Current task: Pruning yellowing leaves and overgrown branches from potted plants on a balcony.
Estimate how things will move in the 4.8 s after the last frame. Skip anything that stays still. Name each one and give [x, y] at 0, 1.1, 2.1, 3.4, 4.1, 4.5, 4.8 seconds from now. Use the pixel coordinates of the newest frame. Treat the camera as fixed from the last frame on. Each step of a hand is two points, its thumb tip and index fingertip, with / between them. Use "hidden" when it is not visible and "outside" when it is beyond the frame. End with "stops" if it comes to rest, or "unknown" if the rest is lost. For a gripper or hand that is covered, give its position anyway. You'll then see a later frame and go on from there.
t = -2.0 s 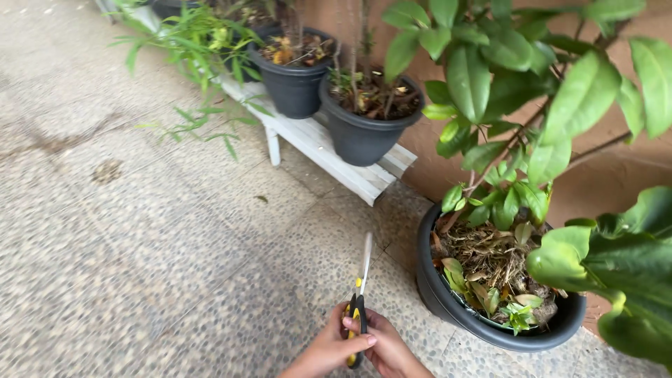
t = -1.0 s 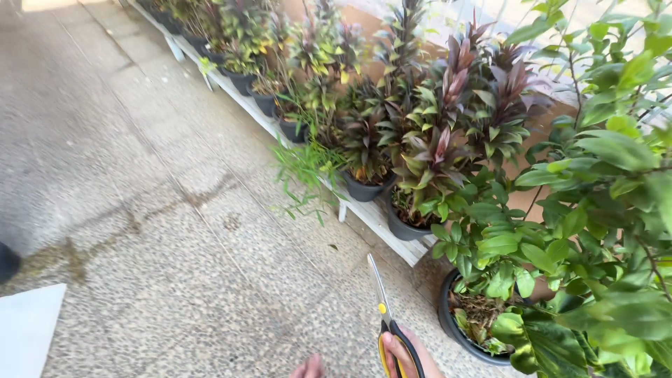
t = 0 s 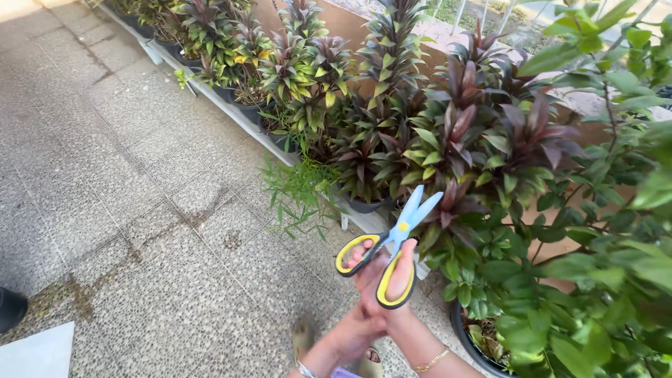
black and yellow scissors: [397, 235] [357, 128] [355, 89] [358, 90] [359, 89] [344, 106] [337, 154]
left hand: [379, 325]/[393, 288] [322, 96]/[325, 104] [330, 102]/[328, 97] [326, 107]/[328, 105] [323, 114]/[327, 108] [332, 147]/[335, 142] [331, 176]/[334, 177]
right hand: [415, 240]/[368, 249] [350, 130]/[370, 153] [348, 89]/[371, 114] [348, 98]/[382, 103] [352, 99]/[386, 108] [335, 112]/[349, 131] [327, 156]/[334, 175]

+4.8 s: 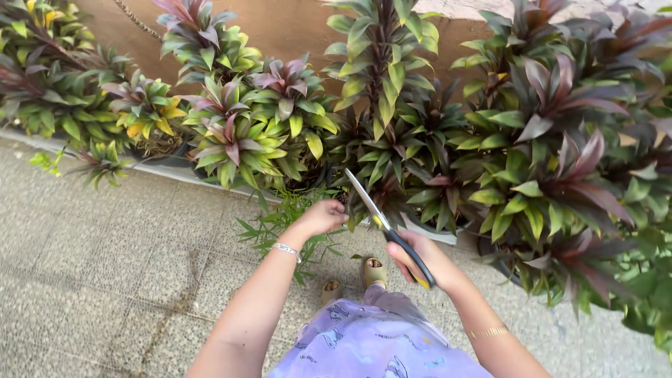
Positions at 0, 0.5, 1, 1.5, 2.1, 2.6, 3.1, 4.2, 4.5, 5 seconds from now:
black and yellow scissors: [385, 229] [379, 295] [369, 317] [374, 307] [372, 240] [340, 174] [335, 160] [349, 165] [347, 173] [349, 171]
left hand: [347, 219]/[345, 214] [306, 207]/[306, 201] [305, 177]/[301, 173] [317, 174]/[319, 166] [303, 143]/[302, 142] [287, 155]/[283, 144] [289, 160]/[285, 147] [297, 173]/[289, 159] stops
right hand: [383, 245]/[392, 253] [377, 302]/[381, 318] [373, 325]/[377, 328] [373, 318]/[379, 323] [373, 254]/[379, 264] [338, 183]/[358, 197] [330, 169]/[355, 181] [335, 178]/[366, 176] [331, 183]/[360, 190] [336, 179]/[366, 197]

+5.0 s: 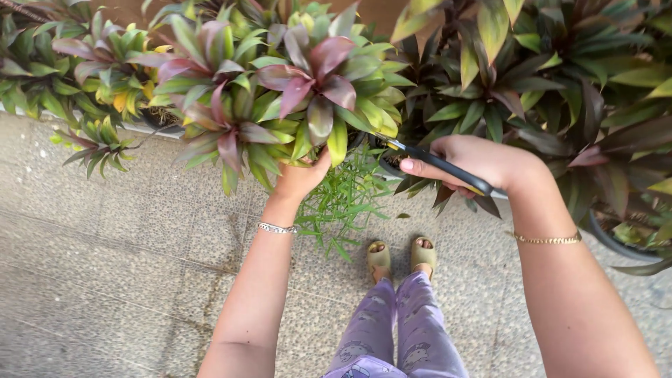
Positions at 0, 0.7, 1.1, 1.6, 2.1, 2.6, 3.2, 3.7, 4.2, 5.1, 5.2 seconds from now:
black and yellow scissors: [412, 151] [413, 150] [408, 149] [438, 249] [425, 254] [472, 251] [598, 270] outside [654, 191] outside outside
thin dry twig: hidden hidden [342, 141] [357, 191] hidden hidden hidden hidden hidden hidden hidden
left hand: [332, 148]/[323, 130] [335, 152]/[328, 132] [334, 158]/[325, 149] [357, 202]/[353, 201] [349, 133]/[342, 130] [372, 239]/[375, 228] [578, 120]/[575, 109] outside outside [595, 23]/outside [597, 24]/outside
right hand: [395, 166]/[437, 184] [396, 167]/[443, 181] [397, 167]/[453, 178] [421, 264]/[458, 268] [415, 271]/[444, 276] [456, 265]/[469, 273] [566, 286]/[593, 289] [659, 298]/[642, 300] [658, 214]/[615, 241] outside outside

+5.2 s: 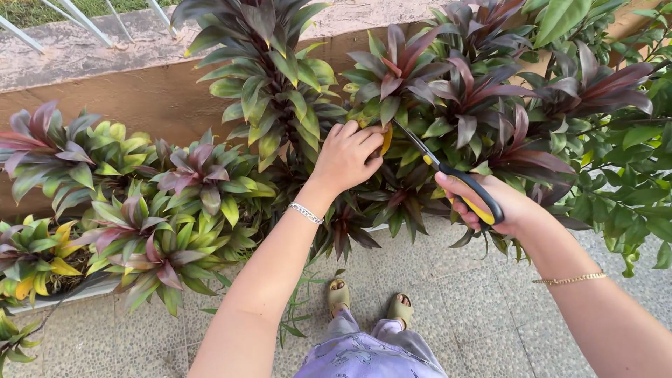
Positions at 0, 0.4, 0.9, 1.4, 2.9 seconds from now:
right hand: [439, 176]/[454, 201] [434, 171]/[452, 194] [434, 172]/[454, 192] [433, 167]/[452, 190] [441, 170]/[467, 193]

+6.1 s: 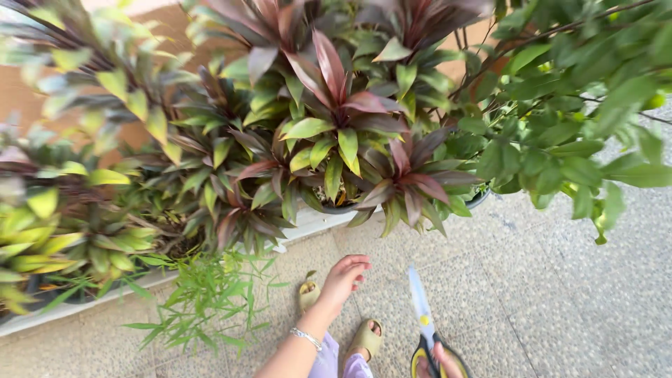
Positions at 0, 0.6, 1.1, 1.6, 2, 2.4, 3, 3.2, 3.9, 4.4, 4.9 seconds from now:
black and yellow scissors: [427, 331] [463, 310] [466, 322] [467, 321] [474, 309] [449, 291] [446, 289] [466, 289] outside outside outside
left hand: [361, 268]/[367, 261] [436, 213]/[450, 192] [348, 182]/[356, 165] [341, 224]/[339, 186] [371, 135]/[370, 87] [351, 165]/[347, 139] [368, 170]/[362, 120] [403, 144]/[405, 99] outside outside outside
right hand: [438, 346]/[422, 363] [461, 313]/[453, 335] [464, 323]/[458, 346] [464, 321]/[457, 343] [472, 309]/[465, 332] [447, 291]/[441, 314] [445, 292]/[438, 314] [468, 292]/[454, 313] outside outside outside

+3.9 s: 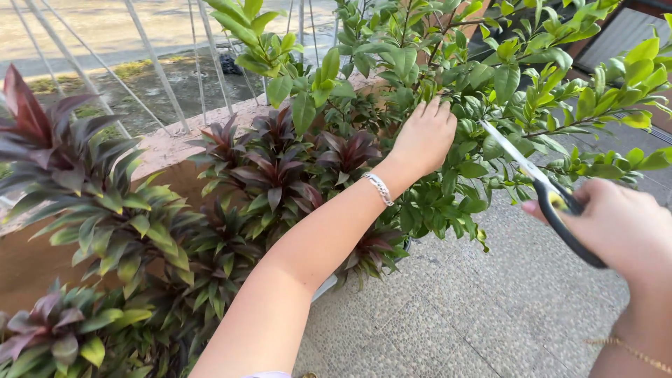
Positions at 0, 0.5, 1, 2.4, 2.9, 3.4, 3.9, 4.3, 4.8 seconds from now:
black and yellow scissors: [544, 187] [507, 138] [495, 131] [483, 112] [488, 116] [495, 125] [486, 114] [498, 171] [510, 302]
olive-brown oval leaf: hidden hidden hidden hidden hidden hidden hidden [456, 137] [464, 250]
left hand: [439, 137]/[444, 115] [450, 129]/[446, 101] [458, 125]/[457, 100] [445, 127]/[450, 116] [449, 123]/[450, 120] [447, 132]/[450, 127] [452, 131]/[453, 128] [441, 149]/[448, 132] [443, 254]/[443, 247]
right hand: [521, 211]/[581, 223] [492, 151]/[548, 172] [483, 146]/[533, 176] [467, 115]/[492, 141] [466, 114]/[487, 133] [470, 121]/[493, 137] [479, 126]/[506, 146] [500, 190]/[511, 211] [516, 324]/[509, 338]

